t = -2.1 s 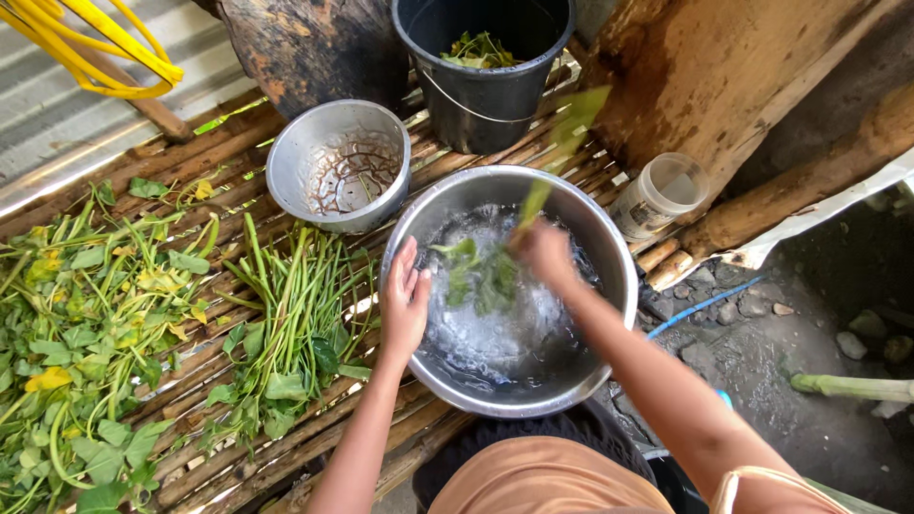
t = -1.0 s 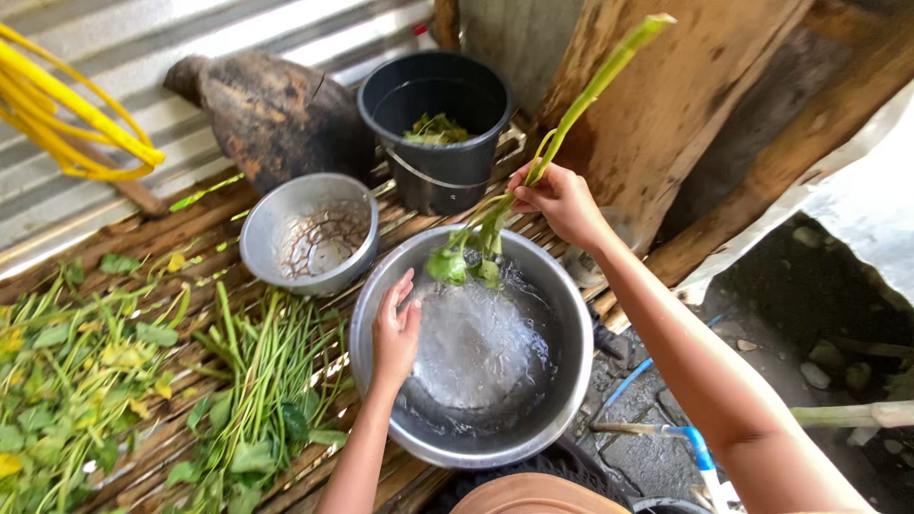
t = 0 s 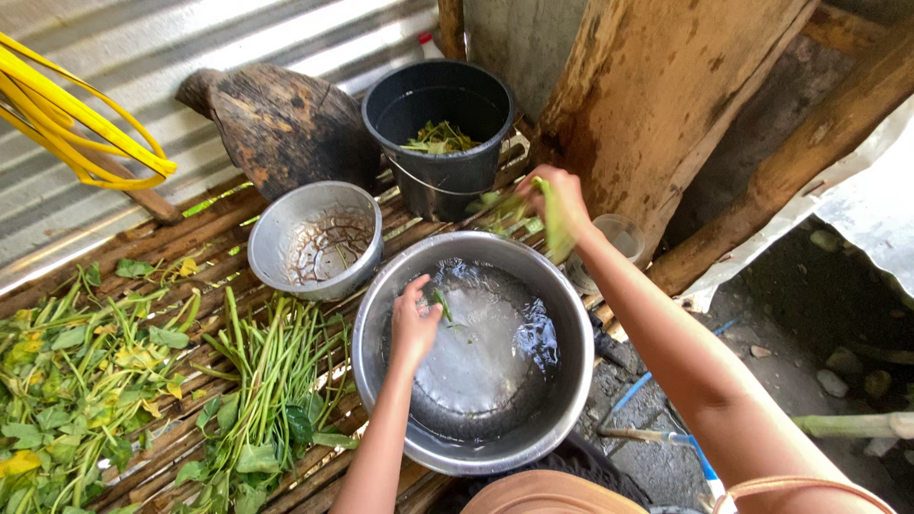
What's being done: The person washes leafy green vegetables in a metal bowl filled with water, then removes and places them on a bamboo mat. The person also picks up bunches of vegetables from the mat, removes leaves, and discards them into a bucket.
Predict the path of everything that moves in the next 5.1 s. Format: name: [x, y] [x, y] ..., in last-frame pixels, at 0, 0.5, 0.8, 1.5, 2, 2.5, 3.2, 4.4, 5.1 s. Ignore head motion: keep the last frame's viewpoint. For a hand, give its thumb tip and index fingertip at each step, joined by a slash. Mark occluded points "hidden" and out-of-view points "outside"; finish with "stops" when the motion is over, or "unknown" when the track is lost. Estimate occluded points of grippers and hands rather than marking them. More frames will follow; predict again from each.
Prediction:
long thick leafy stem: [540, 207] [554, 201] [570, 192] [479, 210] [264, 335] [256, 374] [238, 372] hidden hidden
small loose green leaf: [443, 304] [444, 297] [449, 253] [362, 308] [131, 423] [193, 392] [228, 404] hidden hidden
bunch of leafy greens: hidden hidden hidden hidden hidden hidden hidden outside [10, 367]
left hand: [438, 305]/[423, 280] [450, 304]/[456, 291] [446, 249]/[447, 236] [352, 322]/[339, 313] [128, 450]/[110, 463] [190, 409]/[179, 409] [220, 421]/[208, 409] [50, 408]/[59, 366] [74, 375]/[18, 366]
right hand: [535, 197]/[523, 190] [537, 187]/[534, 187] [560, 182]/[557, 179] [463, 222]/[465, 217] [251, 362]/[262, 365] [246, 398]/[264, 401] [243, 369]/[250, 367] [46, 313]/[19, 309] [126, 364]/[91, 359]

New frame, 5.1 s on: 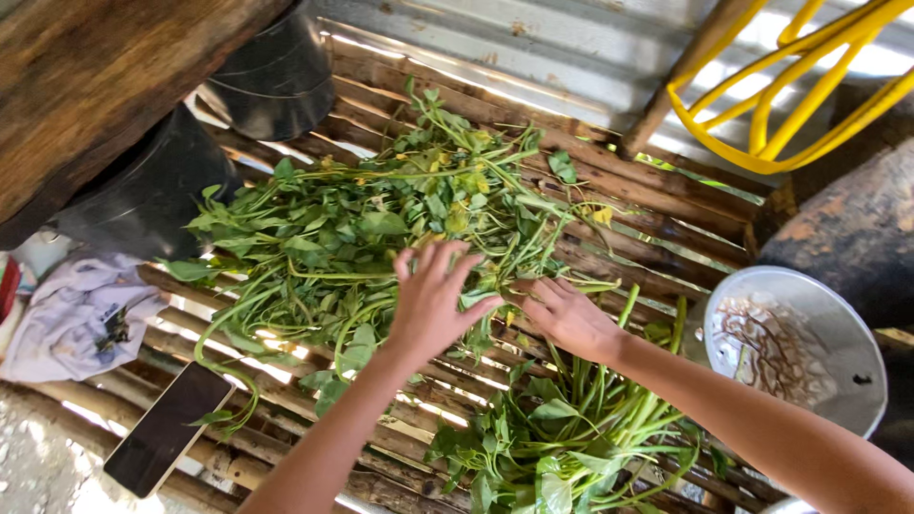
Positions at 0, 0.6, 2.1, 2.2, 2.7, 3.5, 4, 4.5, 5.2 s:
bunch of leafy greens: [464, 243] [479, 253] [574, 301] [602, 304] [641, 170] [539, 239] [667, 471] outside outside
left hand: [498, 306]/[475, 255] [468, 323]/[476, 234] [605, 300]/[528, 193] [633, 329]/[592, 213] [667, 189]/[679, 100] [580, 230]/[563, 196] [807, 439]/[775, 420] outside outside
right hand: [522, 321]/[513, 296] [549, 290]/[549, 252] [629, 229]/[611, 224] [683, 236]/[660, 244] [802, 344]/outside [621, 421]/[593, 373] outside/[739, 478] outside outside

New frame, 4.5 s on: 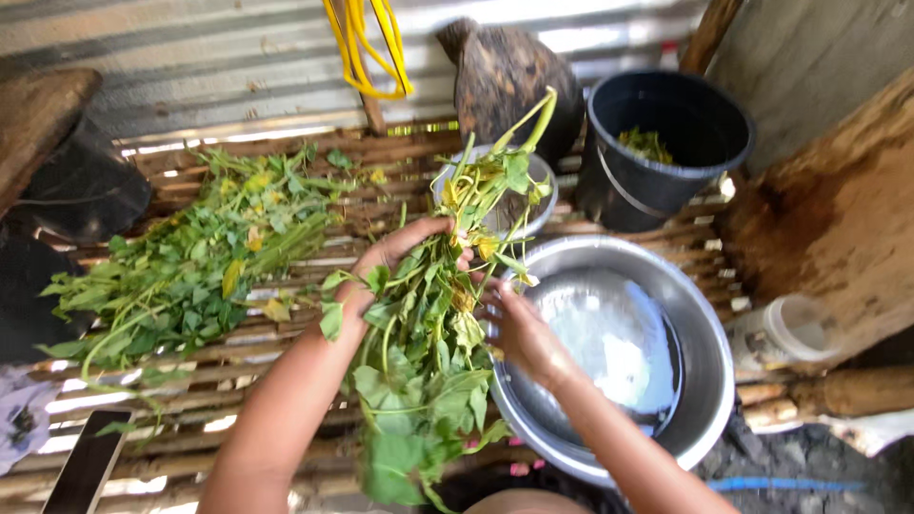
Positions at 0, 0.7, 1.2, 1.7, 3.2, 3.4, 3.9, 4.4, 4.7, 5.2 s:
bunch of leafy greens: [436, 300] [427, 281] [369, 273] [434, 311] [466, 279] [473, 275] [469, 260] [479, 272] [417, 276] [442, 260]
thin sprig with yellowed leaves: hidden [518, 282] [606, 260] [520, 262] [557, 248] [574, 236] [651, 101] hidden hidden hidden
slender stem with green leafy tip: hidden hidden hidden hidden hidden hidden hidden [548, 215] [559, 251] [537, 340]
left hand: [454, 225]/[462, 239] [420, 239]/[438, 235] [336, 237]/[366, 235] [438, 283]/[470, 280] [478, 255]/[495, 262] [482, 254]/[497, 262] [465, 240]/[471, 237] [480, 253]/[489, 255] [412, 253]/[451, 250] [436, 232]/[475, 227]
right hand: [508, 289]/[480, 284] [522, 276]/[523, 275] [642, 241]/[636, 231] [513, 271]/[517, 264] [591, 235]/[586, 239] [604, 221]/[599, 226] [659, 89]/[706, 65] [544, 222]/[533, 226] [570, 229]/[550, 225] [497, 299]/[494, 303]

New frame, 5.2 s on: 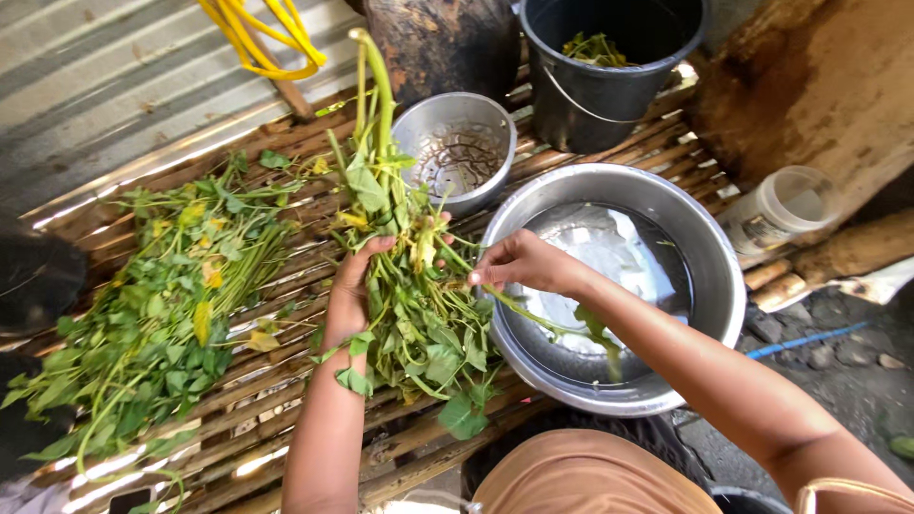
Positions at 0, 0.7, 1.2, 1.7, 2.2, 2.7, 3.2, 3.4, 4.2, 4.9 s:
bunch of leafy greens: [407, 264] [401, 265] [390, 265] [403, 284] [414, 287] [410, 277] [434, 264] [410, 271] [416, 283] [396, 280]
slender stem with green leafy tip: [528, 311] [446, 325] [541, 278] [582, 327] stops
curved green stem with few leaves: hidden hidden hidden hidden hidden [464, 214] [447, 220] [511, 193] [484, 219] [507, 185]
left hand: [390, 238]/[430, 217] [386, 236]/[420, 218] [364, 236]/[401, 210] [422, 275]/[418, 240] [413, 262]/[419, 233] [409, 250]/[419, 234] [422, 228]/[436, 224] [392, 226]/[409, 223] [411, 272]/[428, 237] [390, 280]/[408, 258]
right hand: [476, 281]/[475, 284] [450, 312]/[447, 308] [520, 242]/[522, 220] [482, 178]/[488, 178] [417, 223]/[425, 224] [469, 209]/[459, 212] [456, 228]/[453, 227] [521, 183]/[512, 189] [492, 199]/[476, 207] [536, 169]/[523, 166]

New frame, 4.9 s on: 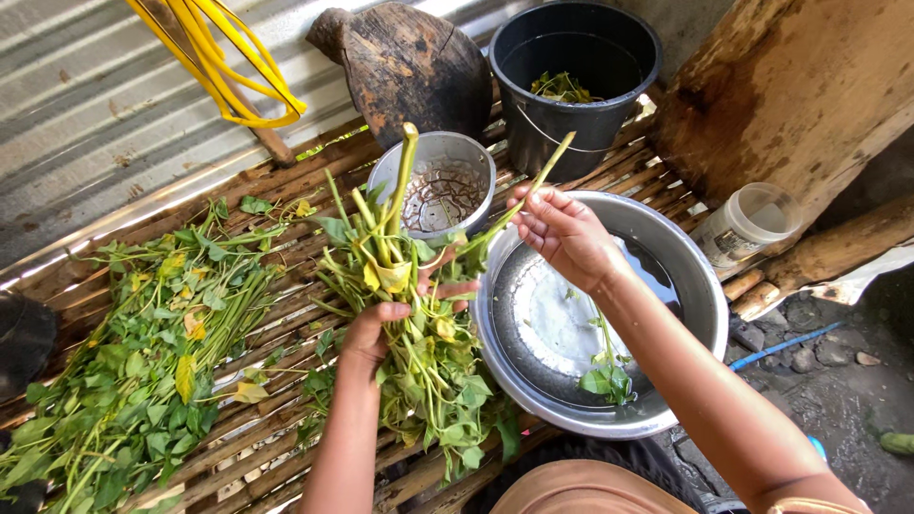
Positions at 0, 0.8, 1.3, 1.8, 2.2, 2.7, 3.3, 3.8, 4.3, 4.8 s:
bunch of leafy greens: [411, 314] [410, 301] [428, 314] [428, 307] [420, 311] [456, 295] [455, 302] [430, 296] [440, 288] [454, 280]
curved green stem with few leaves: [510, 214] [500, 225] [504, 235] [471, 246] [477, 247] [512, 238] [528, 232] [504, 229] [499, 222] [517, 216]
short broken stem piece: hidden hidden hidden hidden hidden hidden [586, 200] [614, 165] [567, 38] hidden
left hand: [406, 315]/[421, 291] [404, 294]/[412, 268] [433, 319]/[455, 288] [423, 301]/[443, 275] [419, 319]/[440, 293] [457, 287]/[492, 267] [469, 282]/[478, 278] [438, 276]/[450, 280] [442, 277]/[458, 270] [459, 262]/[473, 256]
right hand: [537, 198]/[524, 196] [529, 210]/[516, 208] [510, 219]/[511, 230] [478, 257]/[491, 241] [478, 239]/[488, 219] [528, 226]/[530, 219] [608, 200]/[607, 194] [639, 172]/[631, 162] [565, 63]/[567, 46] [558, 223]/[551, 218]

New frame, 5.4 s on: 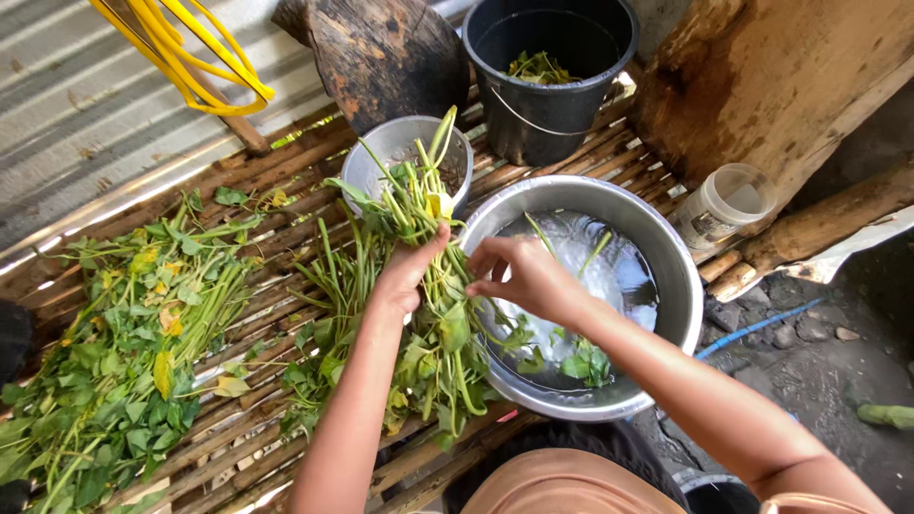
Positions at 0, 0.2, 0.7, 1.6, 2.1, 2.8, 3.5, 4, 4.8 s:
bunch of leafy greens: [433, 271] [419, 286] [423, 285] [385, 311] [398, 298] [400, 298] [421, 314] [399, 306] [376, 289]
wilted stem with dark leaves: hidden hidden [461, 296] [560, 216] [497, 254] [490, 216] [486, 224] [538, 182] [513, 33]
left hand: [443, 233]/[435, 223] [431, 254]/[418, 232] [449, 270]/[444, 254] [403, 291]/[391, 279] [405, 287]/[412, 239] [410, 288]/[418, 245] [423, 309]/[459, 273] [402, 293]/[421, 289] [376, 290]/[393, 270]
right hand: [475, 291]/[481, 273] [468, 285]/[464, 278] [452, 296]/[458, 284] [560, 218]/[553, 217] [510, 255]/[489, 256] [491, 238]/[481, 210] [488, 207]/[477, 203] [550, 185]/[549, 175] [534, 59]/[551, 7]

